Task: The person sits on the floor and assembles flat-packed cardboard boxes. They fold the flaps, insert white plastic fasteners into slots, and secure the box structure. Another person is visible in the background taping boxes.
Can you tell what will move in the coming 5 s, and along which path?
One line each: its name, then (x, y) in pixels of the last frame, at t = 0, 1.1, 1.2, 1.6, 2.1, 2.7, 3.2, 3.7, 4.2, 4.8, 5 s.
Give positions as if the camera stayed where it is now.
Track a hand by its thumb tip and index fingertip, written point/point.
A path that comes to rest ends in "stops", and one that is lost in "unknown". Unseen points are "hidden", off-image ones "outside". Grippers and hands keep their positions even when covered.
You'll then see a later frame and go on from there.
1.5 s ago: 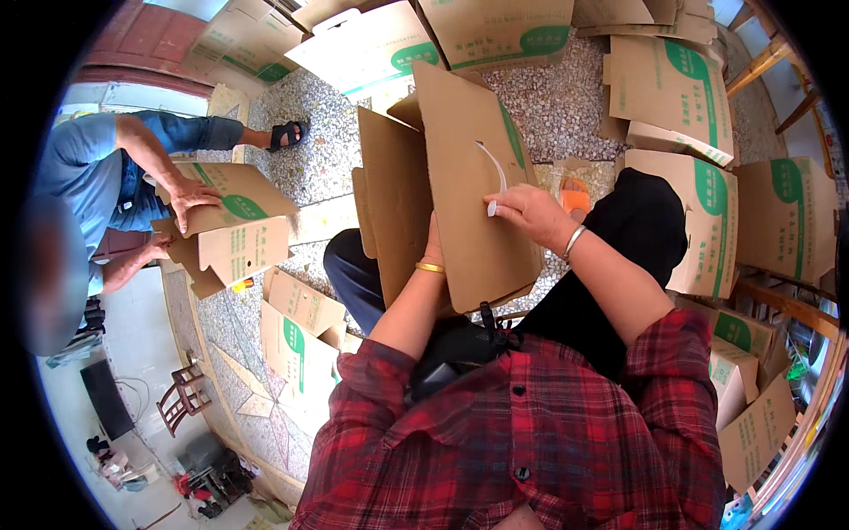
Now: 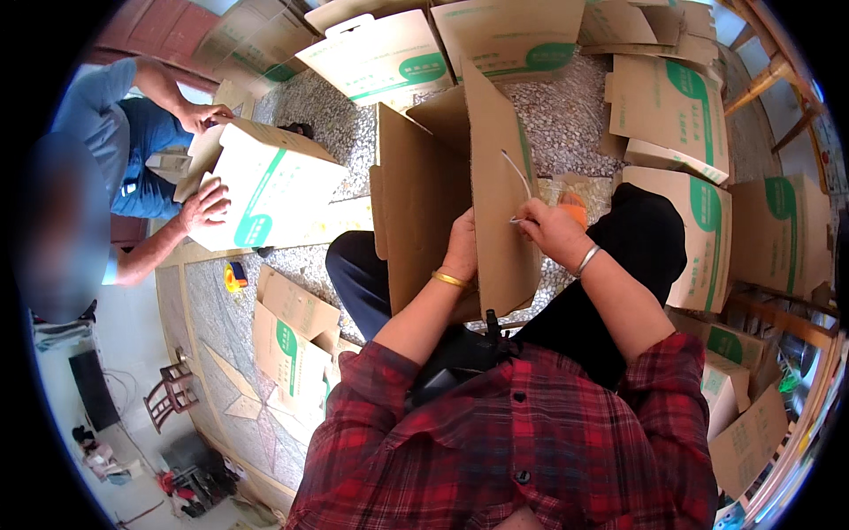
open brown cardboard box: (458, 192) (456, 200) (457, 201) (474, 195) (495, 196) (493, 194) (487, 194) (482, 193) (476, 198) (472, 193) (474, 189)
left hand: (496, 216)/(504, 212) (511, 214)/(519, 215) (516, 216)/(520, 214) (527, 212)/(528, 208) (527, 216)/(524, 208) (521, 228)/(517, 223) (522, 240)/(516, 229) (518, 228)/(512, 227) (519, 237)/(513, 227) (510, 235)/(516, 228) (509, 238)/(513, 231)
right hand: (523, 223)/(526, 220) (518, 224)/(520, 217) (519, 224)/(520, 215) (533, 224)/(532, 216) (544, 226)/(550, 220) (537, 226)/(546, 224) (534, 230)/(544, 227) (533, 229)/(537, 225) (528, 231)/(529, 227) (522, 229)/(522, 223) (524, 229)/(524, 221)

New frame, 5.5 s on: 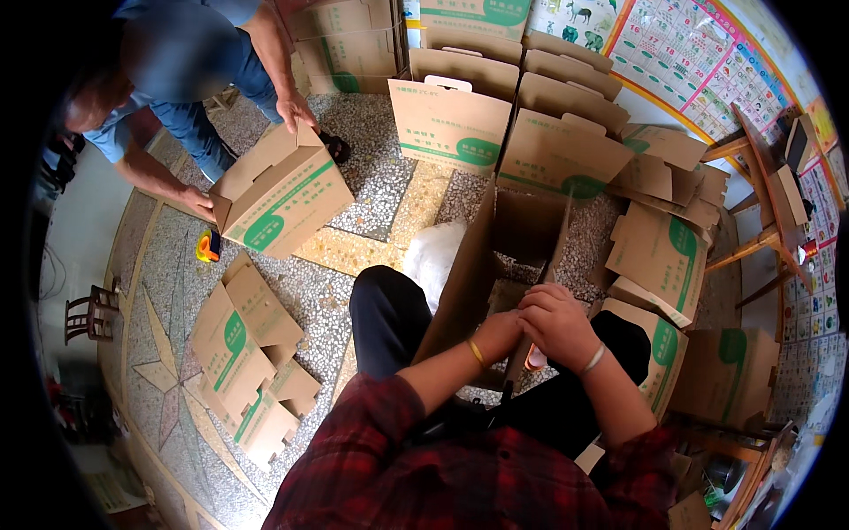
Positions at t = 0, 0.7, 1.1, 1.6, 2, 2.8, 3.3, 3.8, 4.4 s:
open brown cardboard box: (504, 278) (549, 309) (553, 310) (553, 312) (549, 314) (555, 312) (555, 316) stops
left hand: (527, 329)/(526, 324) (540, 349)/(538, 342) (548, 353)/(544, 347) (550, 360)/(541, 357) (550, 360)/(540, 362) (554, 356)/(546, 351) (553, 363)/(557, 351) (559, 366)/(563, 357) (556, 359)/(562, 351)
right hand: (524, 318)/(528, 312) (554, 337)/(554, 332) (568, 341)/(567, 336) (569, 340)/(573, 342) (564, 345)/(560, 341) (558, 348)/(560, 346) (555, 358)/(559, 359) (574, 361)/(577, 363) (578, 351)/(579, 349)

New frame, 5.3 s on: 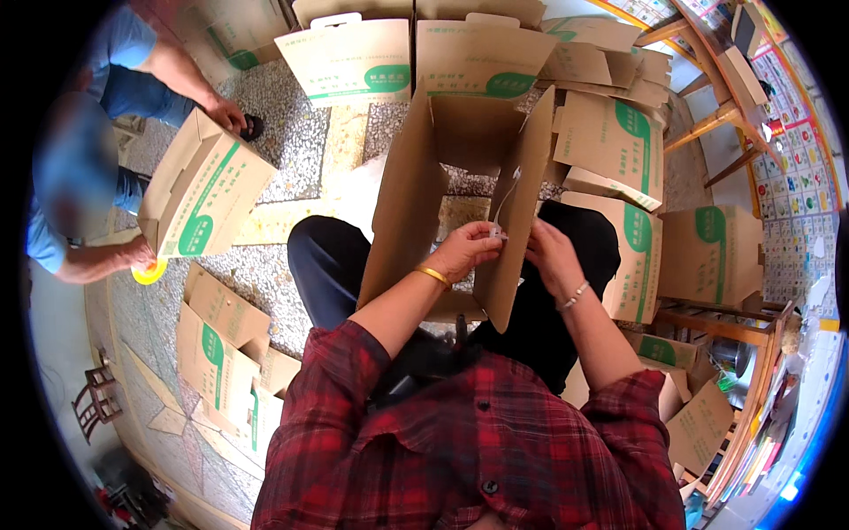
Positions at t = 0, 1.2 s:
left hand: (496, 241)/(498, 233) (528, 259)/(524, 239)

